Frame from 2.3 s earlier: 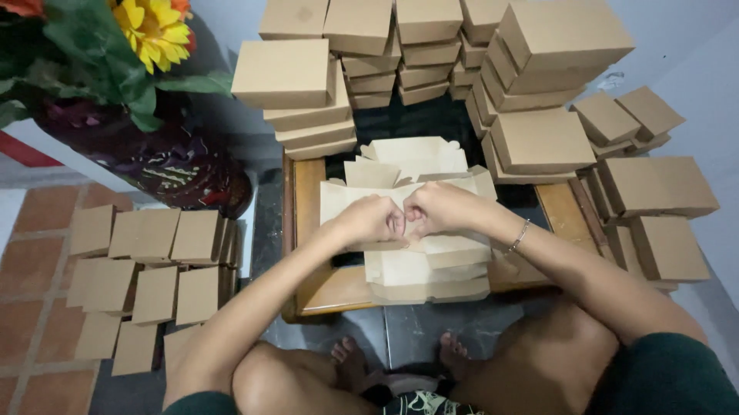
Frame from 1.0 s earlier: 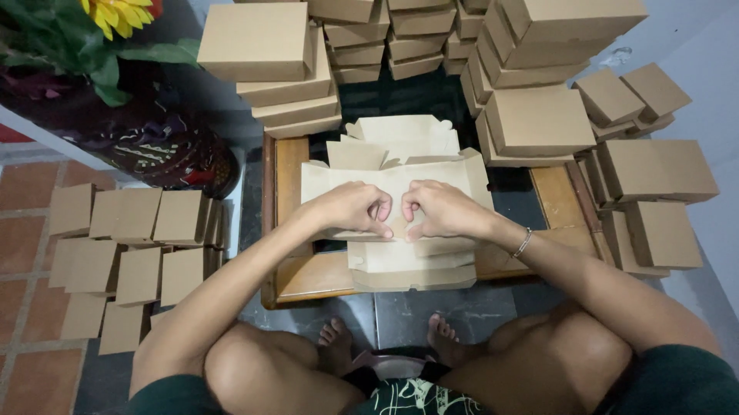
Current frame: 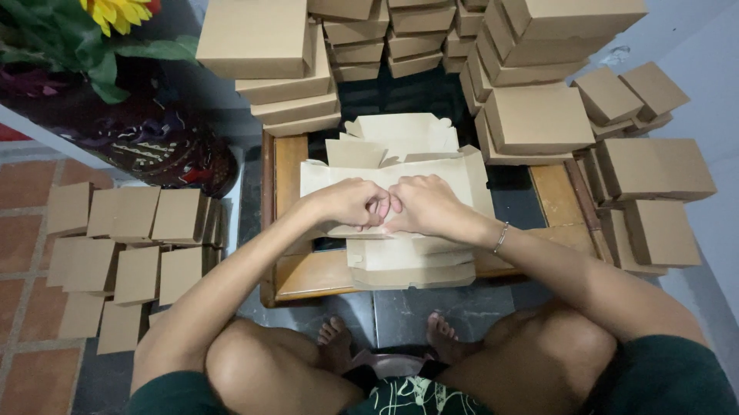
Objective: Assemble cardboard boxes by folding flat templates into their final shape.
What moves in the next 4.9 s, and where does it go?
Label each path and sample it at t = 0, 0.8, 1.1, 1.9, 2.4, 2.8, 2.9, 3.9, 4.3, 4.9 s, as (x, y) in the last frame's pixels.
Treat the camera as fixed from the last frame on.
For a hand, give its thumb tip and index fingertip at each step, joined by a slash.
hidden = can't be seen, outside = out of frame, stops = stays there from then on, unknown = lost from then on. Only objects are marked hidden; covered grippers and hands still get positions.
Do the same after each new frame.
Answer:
brown cardboard box template: (393, 191) (390, 185) (384, 181) (363, 183) (361, 183) (360, 183) (360, 182) (365, 182) (361, 180) (358, 184)
left hand: (379, 225)/(379, 221) (400, 220)/(384, 217) (390, 226)/(386, 224) (401, 251)/(393, 229) (392, 222)/(391, 221) (393, 219)/(389, 215) (392, 220)/(388, 213) (393, 224)/(386, 214) (389, 226)/(385, 221) (379, 247)/(374, 232)
right hand: (389, 233)/(402, 213) (407, 237)/(418, 212) (427, 249)/(423, 215) (423, 246)/(415, 217) (428, 222)/(434, 217) (432, 229)/(442, 214) (434, 230)/(442, 214) (425, 239)/(437, 208) (409, 233)/(417, 205) (386, 234)/(393, 209)

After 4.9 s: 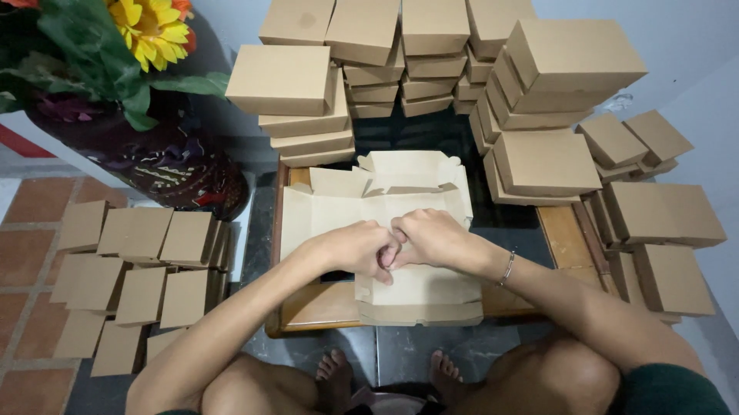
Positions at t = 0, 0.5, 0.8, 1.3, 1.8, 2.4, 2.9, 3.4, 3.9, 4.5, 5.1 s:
brown cardboard box template: (372, 219) (373, 219) (374, 219) (372, 218) (368, 221) (344, 219) stops
left hand: (390, 284)/(385, 267) (393, 270)/(386, 267) (393, 271)/(386, 267) (395, 268)/(390, 261) (420, 261)/(414, 261) (392, 258)/(385, 257) (429, 249)/(411, 264) (429, 264)/(421, 263) (425, 273)/(429, 257) (415, 279)/(429, 257) (406, 275)/(421, 257)
right hand: (397, 270)/(405, 245) (412, 276)/(426, 243) (428, 275)/(444, 241) (444, 272)/(460, 241) (440, 269)/(446, 243) (436, 285)/(428, 251) (433, 281)/(432, 254) (427, 258)/(438, 254) (434, 263)/(446, 245) (426, 269)/(440, 249) (427, 266)/(443, 246)

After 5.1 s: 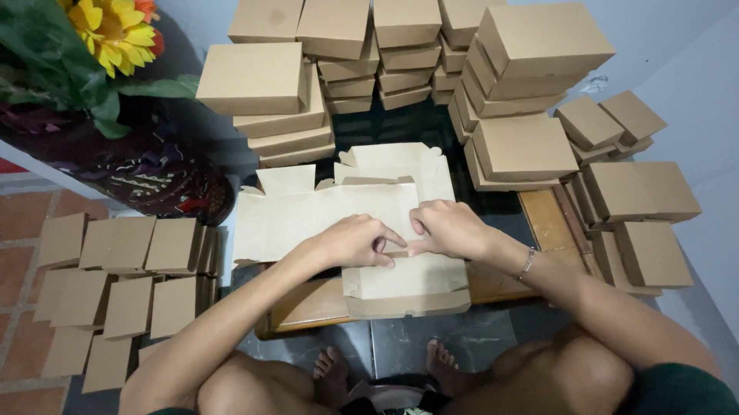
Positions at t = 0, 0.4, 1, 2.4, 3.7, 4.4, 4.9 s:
brown cardboard box template: (327, 218) (327, 216) (335, 212) (383, 162) (368, 176) (369, 154) (371, 163)
left hand: (391, 266)/(404, 248) (380, 258)/(391, 243) (300, 262)/(303, 253) (421, 173)/(411, 157) (411, 165)/(422, 183) (413, 186)/(410, 188) (414, 185)/(413, 176)
right hand: (411, 256)/(426, 235) (414, 258)/(429, 235) (432, 248)/(433, 231) (453, 191)/(432, 170) (429, 193)/(426, 166) (433, 185)/(438, 158) (427, 188)/(440, 169)

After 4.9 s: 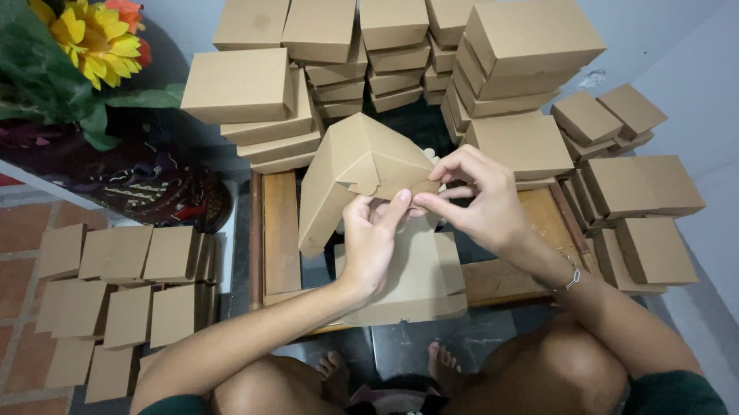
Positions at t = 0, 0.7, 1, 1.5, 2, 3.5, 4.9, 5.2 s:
brown cardboard box template: (361, 171) (361, 168) (363, 165) (364, 162) (364, 162) (358, 170) (341, 187) (355, 179)
left hand: (407, 193)/(406, 182) (406, 194)/(405, 183) (408, 193)/(407, 183) (409, 192)/(409, 183) (407, 191)/(408, 184) (414, 189)/(422, 187) (418, 229)/(375, 189) (413, 167)/(395, 189)
right hand: (419, 195)/(431, 176) (418, 195)/(438, 182) (423, 192)/(441, 181) (425, 188)/(443, 180) (425, 188)/(444, 181) (438, 185)/(443, 163) (438, 196)/(441, 198) (432, 193)/(437, 190)

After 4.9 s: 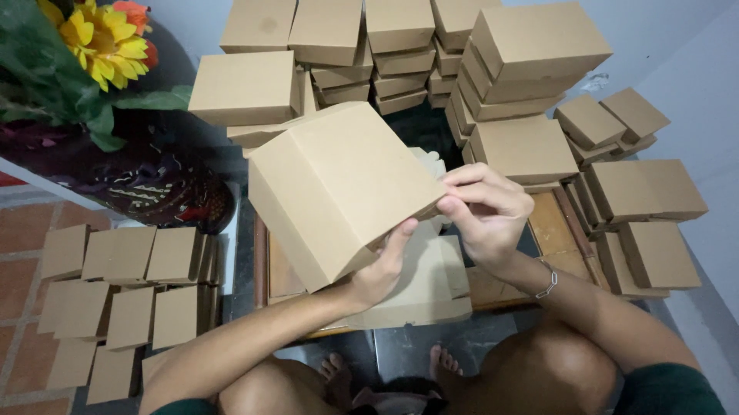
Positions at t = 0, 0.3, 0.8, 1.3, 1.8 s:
brown cardboard box template: (341, 184) (354, 177) (358, 168) (347, 188) (352, 182)
left hand: (416, 226)/(374, 187) (411, 165)/(394, 187) (395, 201)/(399, 210) (405, 203)/(396, 185) (397, 183)/(412, 201)
right hand: (435, 193)/(439, 195) (430, 191)/(434, 188) (424, 196)/(434, 191) (419, 192)/(439, 189) (423, 186)/(432, 192)

